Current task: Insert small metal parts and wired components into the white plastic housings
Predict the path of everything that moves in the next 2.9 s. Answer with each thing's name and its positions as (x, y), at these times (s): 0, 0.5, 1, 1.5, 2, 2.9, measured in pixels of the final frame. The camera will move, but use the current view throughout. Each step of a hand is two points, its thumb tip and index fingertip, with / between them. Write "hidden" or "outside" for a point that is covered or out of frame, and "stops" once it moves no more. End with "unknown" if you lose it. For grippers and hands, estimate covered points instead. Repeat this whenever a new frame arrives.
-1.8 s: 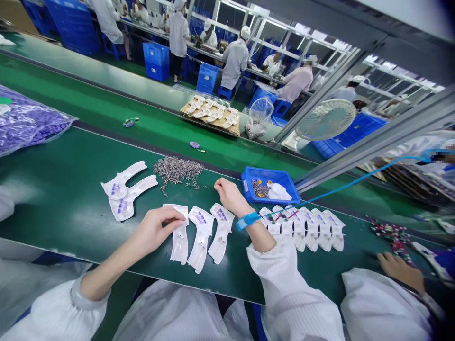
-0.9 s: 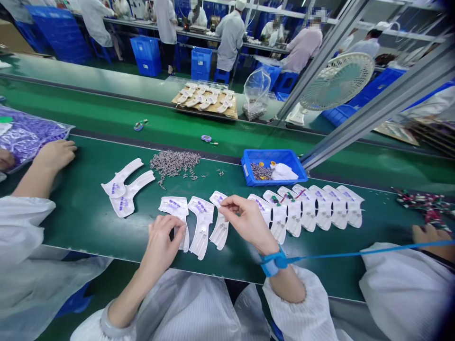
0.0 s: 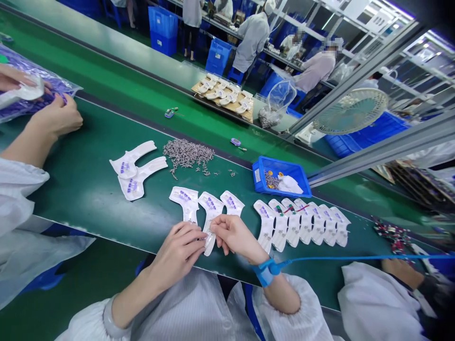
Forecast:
white plastic housing with purple buttons: (211, 216) (211, 215) (211, 216) (213, 218) (286, 220) (286, 220)
left hand: (203, 246)/(210, 247) (203, 245)/(209, 248) (204, 244)/(210, 248) (200, 244)/(207, 242) (186, 241)/(196, 238) (186, 239)/(193, 239)
right hand: (209, 226)/(211, 232) (209, 226)/(211, 231) (211, 227)/(210, 230) (216, 174)/(213, 174) (199, 208)/(200, 210) (187, 222)/(190, 223)

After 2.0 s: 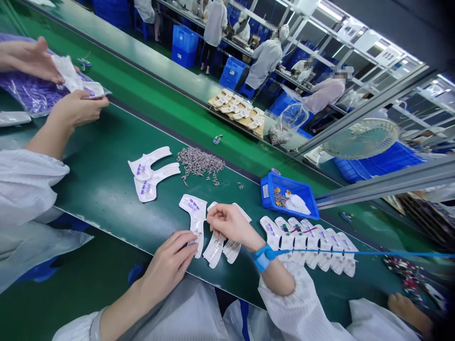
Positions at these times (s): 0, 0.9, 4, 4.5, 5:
white plastic housing with purple buttons: (196, 216) (194, 213) (279, 233) stops
white plastic housing with purple buttons: (146, 163) (146, 163) (146, 163) (149, 159) (163, 206)
white plastic housing with purple buttons: (152, 182) (152, 182) (152, 182) (147, 186) (132, 228)
white plastic housing with purple buttons: hidden hidden (132, 154) (109, 158) (144, 176)
left hand: (193, 249)/(203, 247) (193, 248)/(200, 248) (258, 233)/(259, 227) (145, 166)/(146, 156) (147, 205)/(167, 198)
right hand: (208, 217)/(209, 219) (195, 230)/(198, 231) unknown

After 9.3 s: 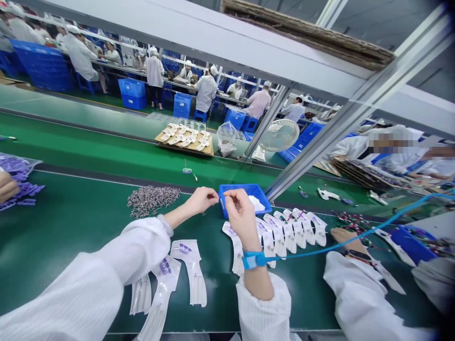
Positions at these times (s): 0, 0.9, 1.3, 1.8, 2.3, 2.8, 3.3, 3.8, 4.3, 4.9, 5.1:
left hand: (216, 200)/(218, 201) (216, 190)/(216, 186) (170, 217)/(181, 214) (180, 220)/(185, 220) (185, 226)/(186, 229) (175, 221)/(175, 227) (156, 231)/(159, 236) (157, 241)/(158, 248) (168, 245)/(164, 249) (161, 235)/(164, 237) (166, 236)/(172, 236)
right hand: (228, 197)/(223, 196) (249, 218)/(245, 216) (209, 226)/(205, 226) (213, 219)/(209, 217) (207, 231)/(205, 232) (203, 272)/(202, 278) (195, 273)/(200, 278) stops

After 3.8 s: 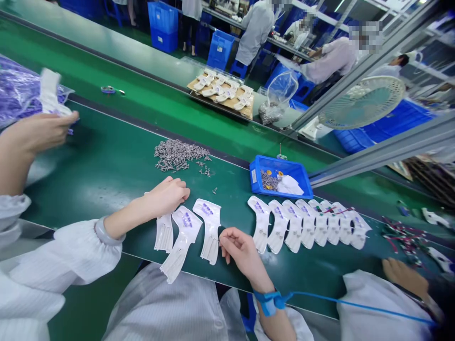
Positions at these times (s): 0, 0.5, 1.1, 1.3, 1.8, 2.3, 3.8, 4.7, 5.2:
white plastic housing with purple buttons: (210, 224) (210, 224) (210, 224) (210, 224) (213, 215) (215, 213) (213, 217) stops
left hand: (183, 197)/(183, 203) (193, 204)/(189, 205) (187, 192)/(189, 195) (193, 194)/(198, 196) (215, 270)/(218, 273) (207, 253)/(213, 256) (186, 229)/(185, 232) (188, 232)/(190, 238) (190, 232)/(191, 235)
right hand: (219, 236)/(222, 243) (219, 239)/(221, 245) (221, 238)/(222, 243) (220, 237)/(221, 242) (215, 234)/(218, 238) (214, 227)/(217, 233) (227, 189)/(220, 189) (228, 218)/(229, 222) (221, 223)/(223, 226)

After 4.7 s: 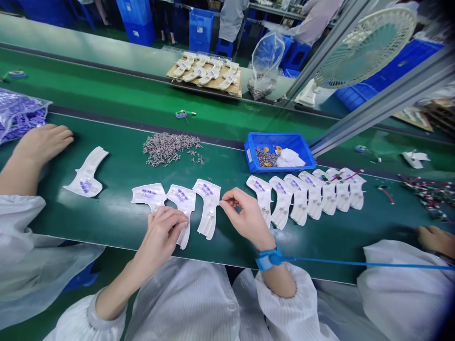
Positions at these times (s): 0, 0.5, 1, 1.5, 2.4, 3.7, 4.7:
white plastic housing with purple buttons: (209, 203) (209, 203) (208, 200) (207, 201) (208, 203) (200, 199) (200, 199)
left hand: (184, 221)/(188, 226) (188, 221)/(189, 223) (201, 231)/(213, 232) (200, 230)/(212, 234) (202, 234)/(211, 243) (188, 146)/(192, 146) (151, 203)/(161, 206)
right hand: (223, 201)/(224, 204) (216, 207)/(219, 210) (205, 213)/(208, 217) (204, 213)/(210, 218) (214, 186)/(213, 187) (201, 196)/(205, 198) (177, 223)/(182, 225)

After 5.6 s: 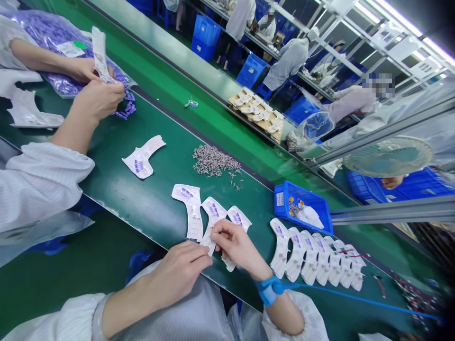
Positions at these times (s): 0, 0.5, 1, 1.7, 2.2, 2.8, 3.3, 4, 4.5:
white plastic housing with purple buttons: (213, 220) (213, 217) (213, 217) (222, 241) stops
left hand: (201, 259)/(213, 267) (202, 259)/(213, 267) (203, 258)/(213, 266) (191, 174)/(195, 169) (188, 192)/(193, 195) (187, 205)/(193, 201) (183, 189)/(185, 183) (201, 171)/(210, 176) (192, 165)/(195, 169)
right hand: (210, 235)/(214, 238) (212, 233)/(213, 236) (212, 234)/(213, 235) (194, 206)/(198, 211) (199, 211)/(199, 215) (219, 209)/(219, 218) (238, 213)/(235, 220) (230, 196)/(222, 197) (236, 196)/(228, 197)

